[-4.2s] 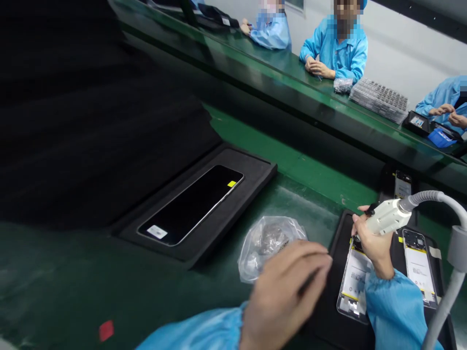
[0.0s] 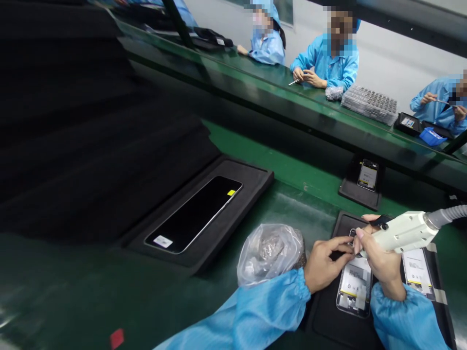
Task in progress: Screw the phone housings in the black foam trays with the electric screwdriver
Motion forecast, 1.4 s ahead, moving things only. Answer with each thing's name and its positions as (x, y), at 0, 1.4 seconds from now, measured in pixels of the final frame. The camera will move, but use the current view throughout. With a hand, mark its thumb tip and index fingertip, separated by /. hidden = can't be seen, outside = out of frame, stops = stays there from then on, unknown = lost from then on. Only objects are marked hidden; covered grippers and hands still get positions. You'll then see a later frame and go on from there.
white electric screwdriver: (403, 233) (403, 216)
right hand: (358, 227)/(366, 213) (372, 212)/(380, 212)

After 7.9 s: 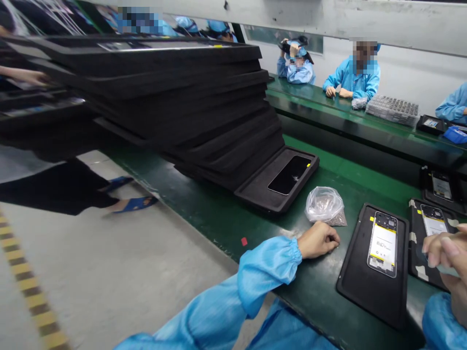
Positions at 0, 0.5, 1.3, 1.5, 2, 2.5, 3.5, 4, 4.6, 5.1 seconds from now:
white electric screwdriver: hidden (444, 244) (419, 222) (417, 221) (438, 207) (424, 190) (422, 191) (421, 195) (432, 204) (417, 206)
left hand: (336, 245)/(339, 247) (341, 242)/(347, 237) (362, 240)/(366, 231) (362, 239)/(366, 231) (337, 200)/(339, 198) (321, 203)/(321, 211) (324, 202)/(322, 208) (326, 194)/(326, 197) (362, 226)/(369, 221) (363, 228)/(364, 219)

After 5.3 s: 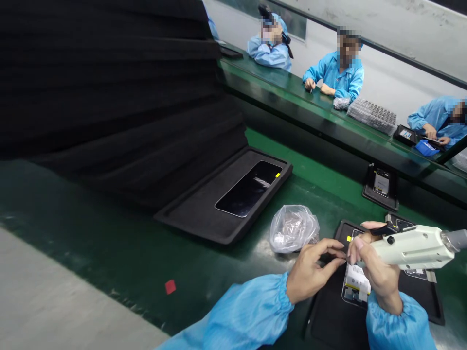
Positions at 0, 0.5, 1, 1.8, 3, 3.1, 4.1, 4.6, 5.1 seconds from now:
white electric screwdriver: (409, 249) (408, 249) (399, 214) (389, 212) (441, 307) (451, 310) (401, 275) (405, 279) (412, 225)
left hand: (342, 261)/(344, 249) (341, 262)/(345, 250) (303, 269)/(308, 273) (288, 260)/(290, 266) (308, 275)/(306, 280) (308, 274)/(307, 279) (332, 286)/(345, 277) (334, 288)/(343, 278) (307, 282)/(310, 281)
right hand: (357, 239)/(364, 227) (354, 242)/(357, 232) (367, 207)/(376, 204) (362, 207)/(369, 206) (435, 285)/(454, 263) (431, 286)/(449, 265) (344, 265)/(353, 241) (345, 268)/(351, 242) (369, 219)/(379, 212)

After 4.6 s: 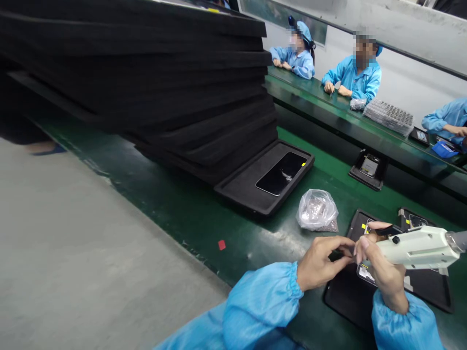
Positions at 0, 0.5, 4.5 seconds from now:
white electric screwdriver: (414, 249) (423, 210) outside
left hand: (350, 258)/(358, 251) (326, 253)/(328, 253) (340, 246)/(340, 249)
right hand: (362, 238)/(367, 219) (383, 203)/(392, 199) outside

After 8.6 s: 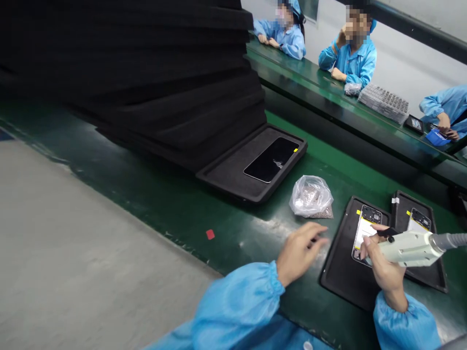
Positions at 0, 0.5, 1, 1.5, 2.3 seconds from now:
white electric screwdriver: (406, 249) (395, 241) (390, 249) (436, 269) (422, 263)
left hand: (326, 240)/(330, 232) (307, 224)/(310, 225) (321, 236)/(321, 235) (344, 250)/(348, 251) (359, 264)/(368, 255)
right hand: (363, 237)/(366, 231) (361, 233)/(365, 230) (356, 237)/(360, 239) (394, 245)/(402, 239) (372, 245)/(377, 242)

